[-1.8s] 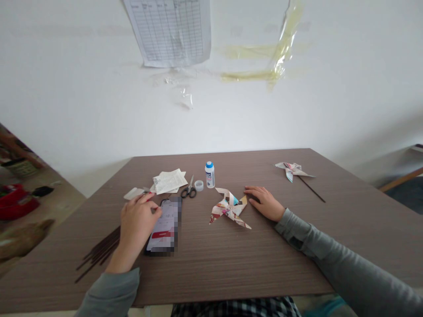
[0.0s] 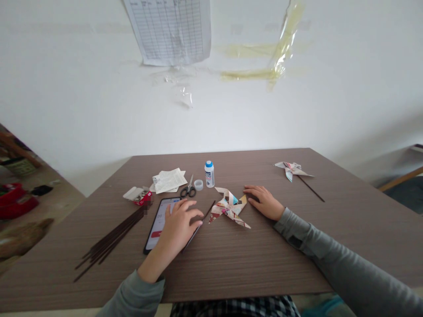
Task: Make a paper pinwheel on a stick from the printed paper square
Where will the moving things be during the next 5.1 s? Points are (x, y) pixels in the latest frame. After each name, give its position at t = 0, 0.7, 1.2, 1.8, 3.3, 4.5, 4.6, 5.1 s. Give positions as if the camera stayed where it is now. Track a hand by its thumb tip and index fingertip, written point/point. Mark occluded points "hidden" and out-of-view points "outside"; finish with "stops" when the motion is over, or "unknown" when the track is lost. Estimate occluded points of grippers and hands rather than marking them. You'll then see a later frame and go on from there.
thin brown stick: (200, 226) (201, 228) (201, 228) (203, 228) (212, 206) (222, 209) stops
colorful paper pinwheel head: (229, 207) (229, 207) (229, 206) (231, 207) (237, 210) stops
left hand: (193, 221)/(203, 218) (195, 219)/(205, 214) (201, 221)/(209, 211) (200, 219)/(207, 211) (206, 206)/(211, 210) (215, 208)/(218, 212) stops
right hand: (247, 199)/(240, 194) (245, 197)/(239, 195) (227, 205)/(227, 196) (229, 205)/(232, 203) (235, 203)/(233, 205) (238, 199)/(234, 204) (237, 200)/(234, 204) (236, 199)/(230, 198)

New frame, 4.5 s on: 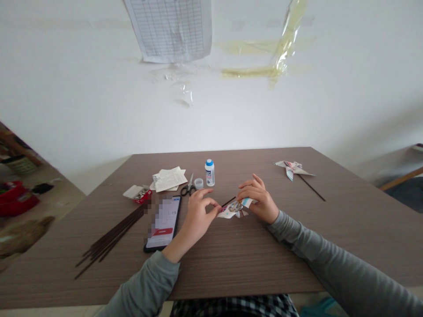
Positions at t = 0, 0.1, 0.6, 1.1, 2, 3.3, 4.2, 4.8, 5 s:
thin brown stick: (222, 207) (222, 207) (222, 207) (221, 207) (218, 211) (217, 217) (219, 220) stops
left hand: (215, 207)/(218, 210) (216, 206)/(218, 211) (216, 207)/(219, 210) (216, 206)/(218, 210) (209, 213)/(213, 216) (212, 217)/(210, 220) (216, 221)/(220, 213) (219, 222)/(224, 211) (219, 223)/(224, 211)
right hand: (238, 198)/(234, 202) (238, 198)/(234, 203) (237, 198)/(231, 196) (236, 199)/(230, 199) (237, 205)/(233, 205) (233, 215)/(235, 211) (237, 211)/(233, 209) stops

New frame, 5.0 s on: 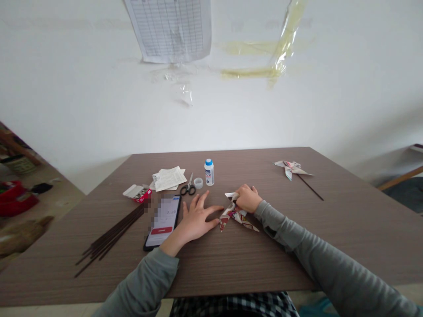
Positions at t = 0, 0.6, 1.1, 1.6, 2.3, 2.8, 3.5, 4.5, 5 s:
thin brown stick: (217, 219) (217, 218) (215, 218) (213, 219) (214, 223) (216, 224) (217, 229) (220, 229) (232, 226)
colorful paper pinwheel head: (234, 212) (234, 211) (233, 209) (232, 207) (233, 207) (234, 207) (231, 202) (230, 201) (231, 196)
left hand: (218, 222)/(223, 210) (218, 221)/(222, 210) (212, 222)/(220, 210) (214, 222)/(220, 211) (216, 224)/(222, 210) (218, 226)/(223, 210) (221, 225)/(221, 202) (207, 213)/(210, 197) (205, 212)/(208, 196)
right hand: (236, 207)/(231, 205) (235, 208)/(230, 204) (233, 211)/(233, 208) (227, 207)/(234, 204) (234, 205)/(237, 206) (235, 205)/(232, 201) (232, 200)/(229, 194) (226, 224)/(225, 224) (230, 217)/(229, 220)

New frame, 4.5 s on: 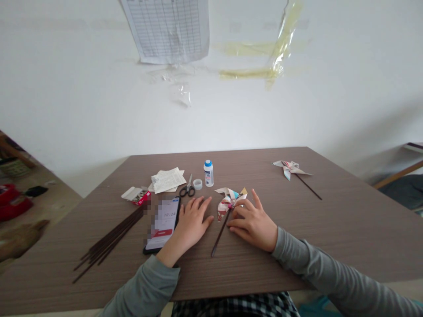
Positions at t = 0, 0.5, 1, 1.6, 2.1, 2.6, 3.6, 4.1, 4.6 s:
thin brown stick: (221, 232) (233, 229) (249, 207) (252, 199) (268, 185) (267, 184) (283, 183) (292, 182) (294, 182)
colorful paper pinwheel head: (231, 203) (232, 198) (232, 195) (235, 189) (255, 174) (254, 172) (271, 168) (278, 168) (281, 168)
pale paper pinwheel on a stick: (290, 168) (290, 168) (290, 168) (290, 168) (290, 168) (290, 168) (291, 168) (299, 168) (301, 168)
right hand: (227, 226)/(226, 226) (231, 219)/(230, 222) (250, 206)/(249, 210) (256, 198)/(254, 202) (269, 184)/(268, 188) (271, 186)/(265, 188) (286, 182)/(280, 185) (294, 181)/(290, 185) unknown

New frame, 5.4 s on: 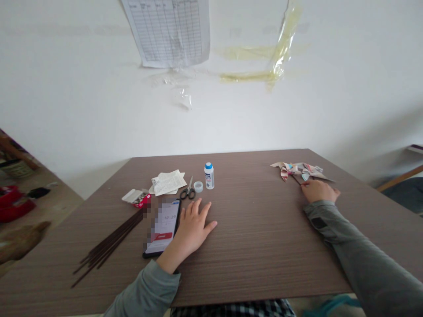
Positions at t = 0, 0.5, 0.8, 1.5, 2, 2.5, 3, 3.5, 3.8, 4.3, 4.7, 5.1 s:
printed paper square: (169, 182) (169, 182) (169, 182) (169, 182) (174, 181) (174, 182) (174, 180) (174, 178) (175, 177) (199, 191) (212, 199) (222, 205)
left hand: (211, 221)/(210, 204) (214, 221)/(212, 206) (214, 221)/(214, 206) (213, 218)/(213, 203) (175, 188)/(178, 183) (172, 187)/(175, 190) (173, 189)/(174, 192) (170, 183)/(173, 185) (168, 180)/(171, 181) (192, 205)/(197, 206) unknown
right hand: (303, 184)/(299, 188) (274, 183)/(270, 181) (242, 206)/(237, 194) (239, 210)/(235, 197) (241, 209)/(236, 197) (241, 210)/(236, 197) (241, 209)/(236, 197) (243, 208)/(236, 197) stops

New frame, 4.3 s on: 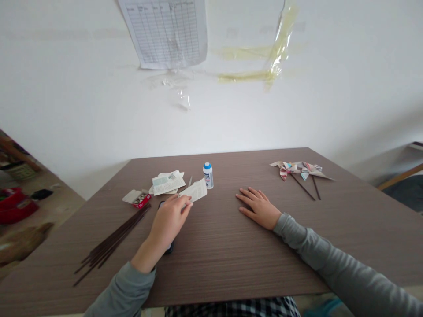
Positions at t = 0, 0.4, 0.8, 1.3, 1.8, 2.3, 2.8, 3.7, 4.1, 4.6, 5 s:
printed paper square: (194, 191) (206, 198) (216, 204) (222, 207) (225, 208) (225, 209) (226, 210) stops
right hand: (238, 209)/(233, 197) (238, 209)/(233, 196) (239, 207)/(233, 196) (237, 213)/(228, 202) (240, 215)/(228, 203) (230, 219)/(218, 208) (232, 219)/(232, 195) (233, 225)/(228, 201) (236, 225)/(231, 201) (236, 218)/(231, 213) (235, 225)/(232, 213)

